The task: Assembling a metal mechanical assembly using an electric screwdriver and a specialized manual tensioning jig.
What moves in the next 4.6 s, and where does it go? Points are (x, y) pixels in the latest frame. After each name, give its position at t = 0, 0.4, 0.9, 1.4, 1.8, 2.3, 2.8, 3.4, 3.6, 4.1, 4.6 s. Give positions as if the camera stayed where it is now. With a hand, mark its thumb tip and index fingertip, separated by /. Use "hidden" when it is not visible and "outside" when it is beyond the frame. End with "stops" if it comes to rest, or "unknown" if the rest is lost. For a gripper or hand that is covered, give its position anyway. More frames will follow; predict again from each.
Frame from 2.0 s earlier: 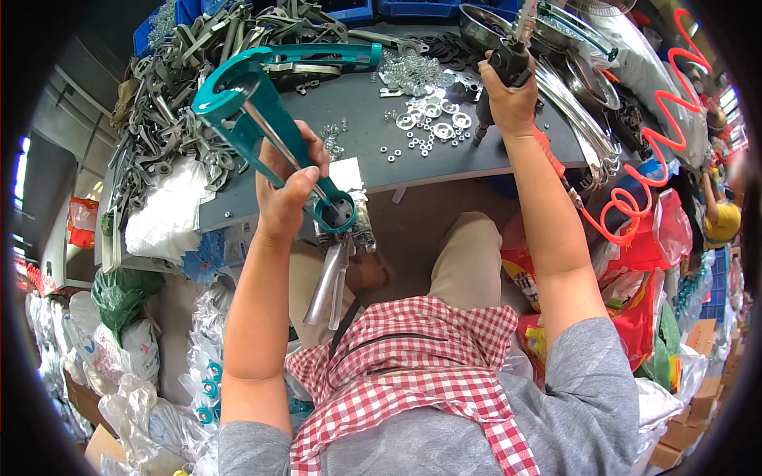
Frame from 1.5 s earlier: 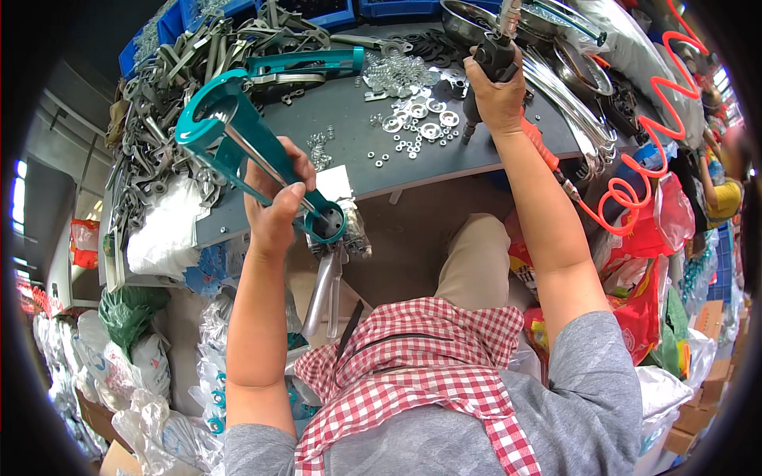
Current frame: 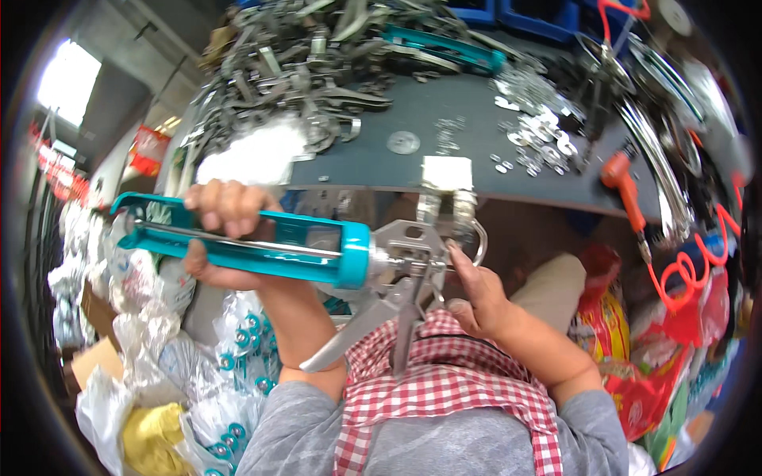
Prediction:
assembled teal caulking gun: (304, 252) (268, 272) (265, 231) (510, 181) (501, 190) (488, 187) (474, 183) (468, 183) (468, 180) (460, 173) (393, 274)
clear plastic bag: hidden hidden hidden hidden hidden hidden (260, 164) (255, 167) (252, 166) (216, 127) (228, 270)
left hand: (193, 256)/(189, 206) (188, 278)/(184, 239) (197, 264)/(200, 227) (194, 165)/(178, 161) (185, 153)/(175, 152) (229, 200)/(221, 181) (214, 193)/(218, 180) (216, 180)/(215, 170) (209, 168)/(211, 160) (178, 124)/(184, 137) (336, 239)/(337, 238)
right hand: (442, 306)/(448, 247) (432, 284)/(424, 246) (409, 222)/(404, 211) (526, 156)/(504, 143) (517, 174)/(509, 154) (500, 166)/(490, 146) (486, 162)/(479, 147) (475, 162)/(476, 143) (473, 162)/(474, 144) (466, 161)/(462, 148) (410, 296)/(389, 259)

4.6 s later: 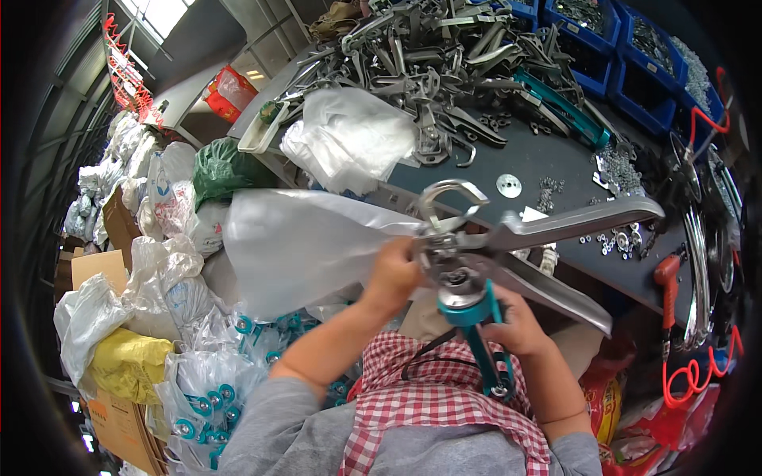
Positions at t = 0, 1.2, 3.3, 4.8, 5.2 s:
assembled teal caulking gun: (470, 303) (461, 317) hidden hidden hidden
clear plastic bag: (310, 244) (438, 186) hidden hidden hidden
metal caulking gun handle: hidden hidden hidden (559, 75) (456, 223)
left hand: (437, 255)/(435, 253) (484, 338)/(506, 323) (249, 307)/(250, 305) (552, 86)/(552, 79) (429, 233)/(449, 208)
right hand: (481, 328)/(469, 288) (454, 270)/(459, 269) (508, 351)/(504, 334) unknown

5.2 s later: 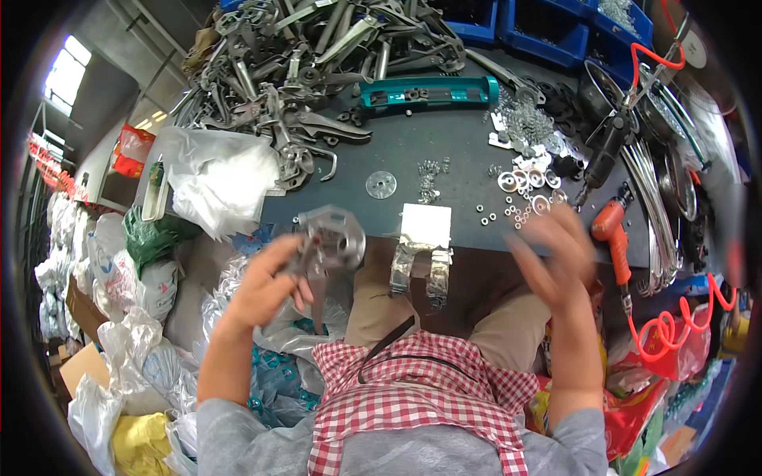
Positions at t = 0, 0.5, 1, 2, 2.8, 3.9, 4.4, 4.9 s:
metal caulking gun handle: (321, 252) (294, 244) (423, 210) (357, 236) (369, 234) (356, 276) (338, 279) (338, 284)
left hand: (294, 274)/(311, 238) (279, 275)/(284, 235) (434, 252)/(435, 225) (345, 261)/(359, 246) (361, 245)/(373, 234) (356, 311)/(360, 262) (327, 315)/(335, 270) (324, 324)/(333, 274)
right hand: (506, 233)/(505, 214) (455, 170)/(460, 162) (445, 260)/(448, 245) (526, 155)/(520, 143) (455, 202)/(454, 193) (457, 234)/(450, 221) (415, 115)/(423, 107) (411, 133)/(425, 126)

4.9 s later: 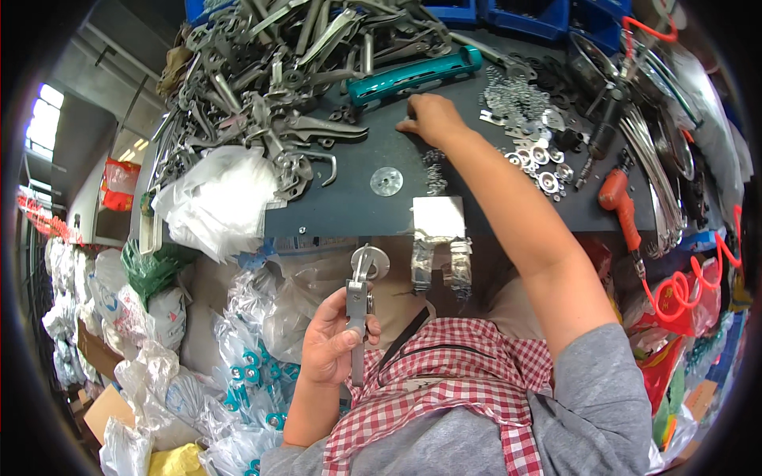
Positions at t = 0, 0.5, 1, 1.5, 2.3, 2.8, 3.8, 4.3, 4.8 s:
metal caulking gun handle: (358, 295) (420, 294) (495, 326) (437, 324) (409, 253) (373, 252) (365, 226) (377, 249) (393, 268)
hooked steel rod: hidden hidden hidden hidden (500, 326) (478, 295) (444, 272) (441, 288) (446, 309)
left hand: (352, 340)/(351, 286) (413, 360)/(409, 288) (473, 383)/(485, 328) (435, 364)/(432, 317) (421, 304)/(382, 230) (394, 287)/(359, 243) (377, 273)/(365, 221) (381, 293)/(383, 248) (392, 305)/(418, 266)
right hand: (402, 126)/(414, 117) (468, 276)/(466, 254) (604, 224)/(602, 213) (662, 183)/(661, 180) (510, 346)/(509, 328) (518, 328)/(516, 306) (477, 216)/(465, 204) (503, 122)/(507, 115) (527, 116)/(528, 97)

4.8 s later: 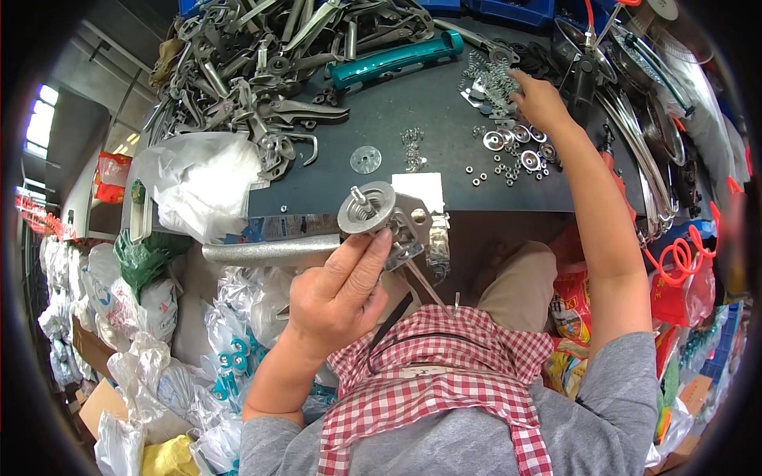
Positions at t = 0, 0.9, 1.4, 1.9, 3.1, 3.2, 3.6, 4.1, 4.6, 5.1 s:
metal caulking gun handle: (363, 236) (418, 286) (452, 306) (439, 287) (406, 260) (409, 254) (415, 257) stops
hooked steel rod: (419, 280) (448, 322) (463, 334) (454, 320) hidden hidden hidden hidden hidden hidden
steel coil spring: hidden (472, 273) (498, 310) (446, 241) (409, 238) (411, 233) (419, 239) stops
teal cartridge frame: (396, 59) (396, 59) (396, 59) (396, 59) (396, 59) (396, 59) (396, 59) (401, 57) (313, 67) (285, 243)
left hand: (366, 276)/(388, 233) (398, 301)/(448, 283) (419, 312)/(470, 301) (413, 308)/(442, 288) (418, 321)/(427, 300) (420, 302)/(426, 284) (356, 288)/(364, 280) (383, 76)/(383, 64) (263, 145)/(253, 127) (284, 269)/(294, 243)
right hand: (511, 97)/(512, 79) (466, 271)/(469, 149) (495, 290)/(491, 177) (480, 275)/(475, 248) (418, 274)/(419, 265) (424, 260)/(426, 253) (521, 92)/(524, 84) (541, 87)/(538, 81) (525, 85)/(535, 77) (545, 69)/(547, 66)

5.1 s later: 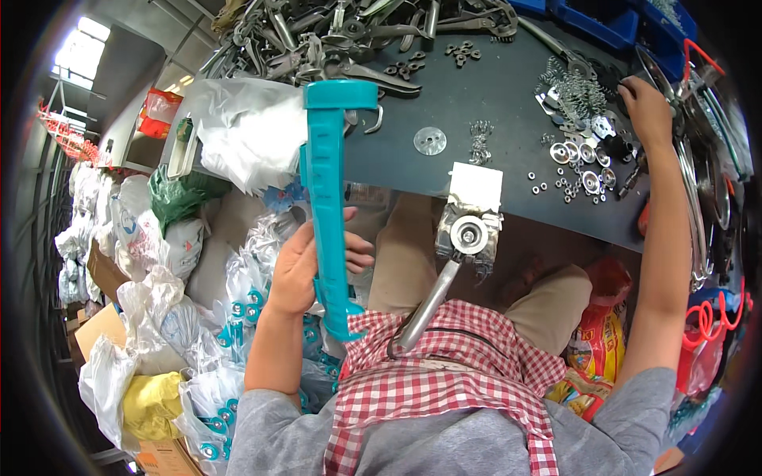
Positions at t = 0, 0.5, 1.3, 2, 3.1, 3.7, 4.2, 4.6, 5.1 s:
teal cartridge frame: (330, 208) (262, 273) (368, 144) (383, 141) (431, 136) (398, 124) (379, 128) (404, 128) (409, 125)
orange pistol-grip air driver: (656, 221) (656, 221) (656, 221) (656, 221) (656, 221) (656, 221) (656, 221) (653, 214) (691, 221)
left hand: (323, 236)/(337, 210) (232, 239)/(261, 213) (478, 179)/(470, 171) (463, 259)/(452, 198) (470, 260)/(462, 209) (464, 259)/(458, 207) (455, 252)/(439, 206) (463, 248)/(443, 193) (460, 255)/(441, 202)
right hand: (618, 91)/(620, 88) (520, 216)/(509, 204) (448, 261)/(475, 209) (607, 153)/(609, 148) (488, 248)/(476, 232) (479, 264)/(463, 237) (506, 252)/(496, 229) (653, 226)/(667, 210) (686, 249)/(692, 236)

